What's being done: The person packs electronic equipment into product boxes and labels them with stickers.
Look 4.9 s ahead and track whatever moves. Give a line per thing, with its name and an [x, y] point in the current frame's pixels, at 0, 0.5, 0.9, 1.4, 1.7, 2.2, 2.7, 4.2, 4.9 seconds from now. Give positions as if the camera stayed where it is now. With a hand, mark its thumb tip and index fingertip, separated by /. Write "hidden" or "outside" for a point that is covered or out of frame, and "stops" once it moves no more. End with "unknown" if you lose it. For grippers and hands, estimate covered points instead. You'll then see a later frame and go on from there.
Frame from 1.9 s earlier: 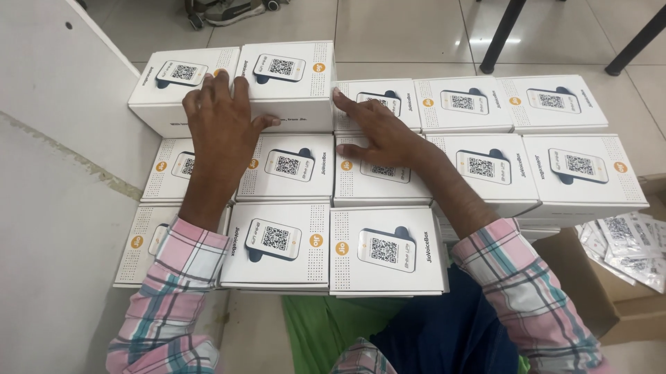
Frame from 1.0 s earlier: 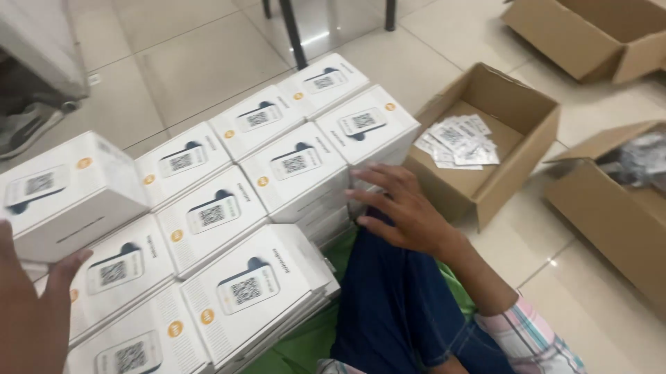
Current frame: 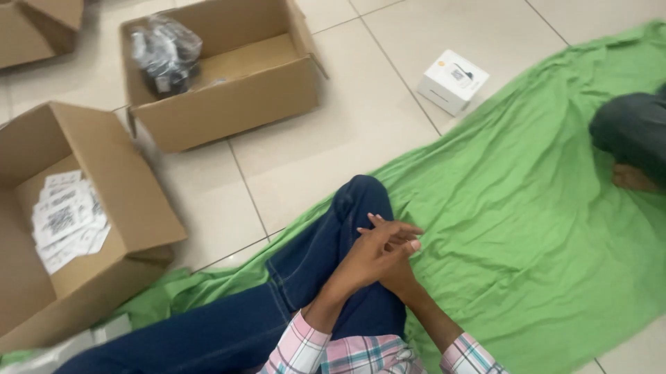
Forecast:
white product box: [454, 82] [454, 82] [454, 73] [406, 102] [352, 136] [276, 205] [272, 214] [251, 224] [249, 222]
left hand: [415, 246]/[418, 232] [396, 174]/[396, 170] [390, 168]/[389, 165] [384, 163]/[376, 151] [362, 156]/[339, 153] [272, 220]/[259, 216] [263, 227]/[252, 228] [225, 248]/[226, 248] [205, 229]/[208, 235]
right hand: [365, 251]/[363, 229] [419, 188]/[427, 173] [447, 64]/[461, 38] [398, 92]/[419, 69] [343, 135]/[363, 103] [285, 211]/[302, 182] [284, 212]/[296, 198] [270, 246]/[265, 230] [261, 246]/[258, 222]

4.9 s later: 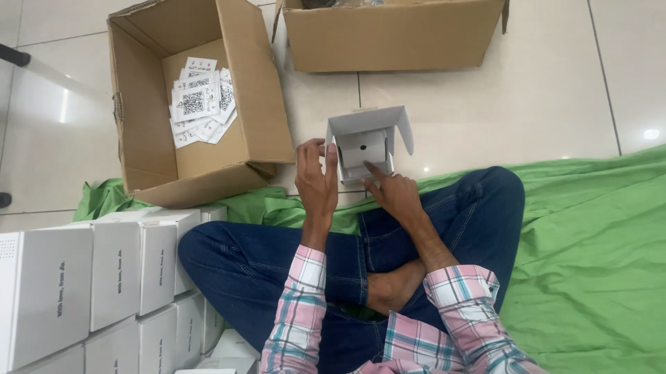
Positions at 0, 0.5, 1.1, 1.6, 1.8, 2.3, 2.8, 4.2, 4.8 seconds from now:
white product box: [364, 154] [362, 145] [355, 150] [352, 161] [354, 161] [348, 153] [352, 156] [351, 161] [336, 140]
QR payment speaker in plastic bag: outside outside outside outside outside outside [346, 5] outside [382, 165]
left hand: [331, 146]/[328, 152] [320, 116]/[314, 117] [344, 124]/[325, 111] [330, 127]/[301, 118] [351, 161]/[330, 127] [343, 172]/[344, 132] [349, 178]/[345, 138] [351, 181]/[343, 138] [320, 151]/[348, 142]
right hand: [363, 182]/[369, 157] [357, 178]/[368, 152] [350, 188]/[357, 192] [351, 194]/[356, 191] [347, 195]/[356, 193] [354, 191]/[353, 173] outside outside [401, 157]/[395, 155]

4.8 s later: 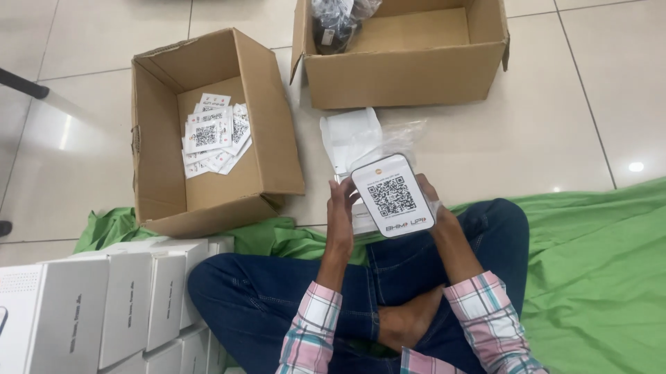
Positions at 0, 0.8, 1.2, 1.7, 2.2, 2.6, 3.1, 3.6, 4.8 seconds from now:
QR payment speaker in plastic bag: [392, 194] [364, 212] [371, 215] [377, 209] [370, 197] [363, 202] [364, 202] [366, 201] [356, 197]
left hand: [338, 181]/[363, 173] [329, 157]/[340, 161] [335, 161]/[342, 165] [348, 175]/[355, 160] [361, 178]/[352, 177] [353, 185]/[343, 188] [355, 184]/[339, 180] [365, 227]/[358, 186] [279, 156]/[274, 154]
right hand: [409, 186]/[403, 184] [398, 206]/[418, 164] [377, 208]/[371, 177] [385, 183]/[369, 185] [388, 176]/[379, 172] [363, 197]/[380, 169] [364, 196]/[380, 171] [371, 210]/[370, 181] [355, 209]/[354, 180]

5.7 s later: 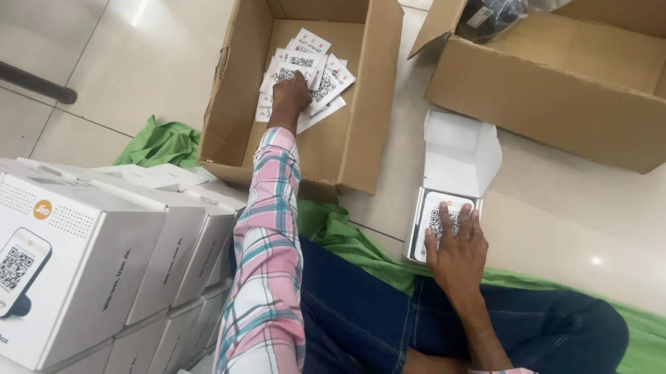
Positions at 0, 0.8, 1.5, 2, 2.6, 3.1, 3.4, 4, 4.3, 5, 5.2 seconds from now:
white product box: [450, 203] [450, 203] [450, 203] [450, 203] [450, 203] [441, 236] [445, 238] [451, 249] stops
QR code sticker: [288, 78] [375, 176] [497, 292] [477, 291] [488, 307] [488, 307] [488, 307] [488, 307] [488, 307] hidden hidden
left hand: [308, 95]/[295, 79] [347, 183]/[358, 174] [442, 261]/[454, 246] [428, 254]/[433, 231] [429, 217]/[418, 192] [400, 183]/[404, 197] [412, 201]/[416, 195] [411, 259]/[429, 201] [412, 255]/[431, 203] [416, 245]/[437, 203] [409, 241]/[436, 208]
right hand: [429, 235]/[443, 208] [436, 238]/[451, 214] [492, 255]/[525, 228] [470, 253]/[472, 235] [496, 228]/[509, 208] [494, 218]/[473, 204] [501, 227]/[476, 203] [470, 271]/[484, 219] [469, 269]/[484, 216] [465, 256]/[490, 215] [468, 254]/[490, 220]

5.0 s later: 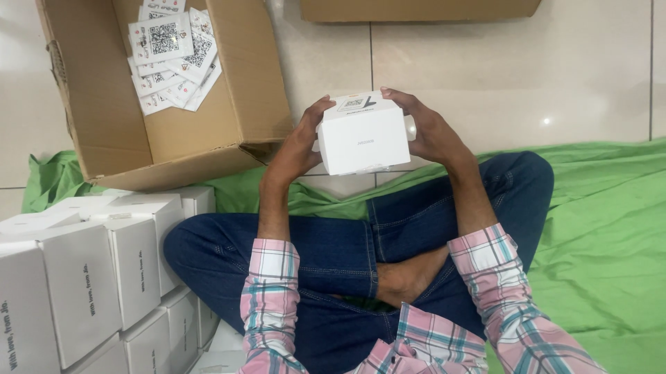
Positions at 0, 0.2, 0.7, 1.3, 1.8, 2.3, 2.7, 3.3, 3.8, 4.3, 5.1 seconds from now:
white product box: [363, 135] [365, 142] [357, 162] [360, 163] [359, 156] [363, 154] [381, 143] [405, 146] [375, 152] [354, 171] [378, 139]
left hand: [336, 154]/[333, 102] [330, 153]/[336, 108] [338, 137]/[339, 117] [341, 139]/[327, 114] [318, 131]/[322, 112] [336, 156]/[331, 115] [330, 156]/[330, 108] [337, 150]/[329, 109] [336, 157]/[324, 109] [342, 159]/[332, 114] [391, 171]/[395, 132]
right hand: [383, 145]/[386, 93] [384, 141]/[387, 98] [394, 134]/[385, 113] [394, 137]/[386, 113] [390, 153]/[392, 104] [383, 153]/[386, 110] [384, 148]/[389, 108] [387, 147]/[400, 103] [392, 136]/[395, 100] [385, 138]/[391, 106] [386, 96]/[393, 49]

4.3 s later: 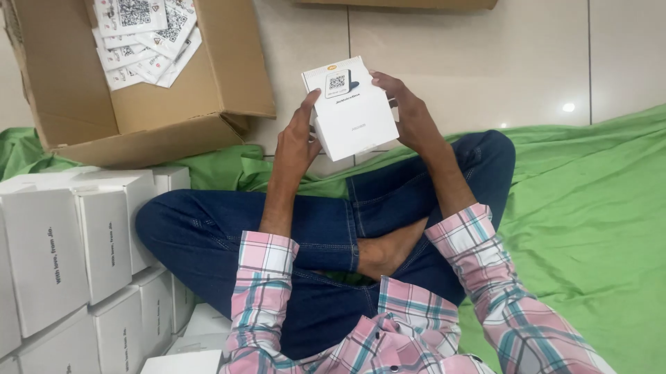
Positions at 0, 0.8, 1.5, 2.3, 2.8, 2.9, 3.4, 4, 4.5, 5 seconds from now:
white product box: [350, 108] [343, 78] [341, 81] [338, 93] [331, 82] [332, 82] [328, 86] [335, 82] stops
QR code sticker: hidden [341, 96] hidden hidden [334, 111] [334, 111] [334, 111] hidden hidden hidden
left hand: [327, 138]/[318, 90] [374, 149]/[377, 110] [368, 119]/[357, 98] [297, 163]/[292, 142] [304, 117]/[286, 57] [308, 113]/[289, 59] [301, 107]/[288, 58] [315, 108]/[307, 82] [320, 120]/[308, 92] [319, 118]/[303, 106]
right hand: [368, 116]/[374, 83] [369, 74]/[376, 28] [363, 89]/[368, 43] [363, 100]/[364, 53] [356, 78]/[354, 29] [355, 77]/[352, 28] [355, 86]/[348, 40] [373, 102]/[368, 72] [357, 119]/[356, 96] [361, 118]/[372, 94]

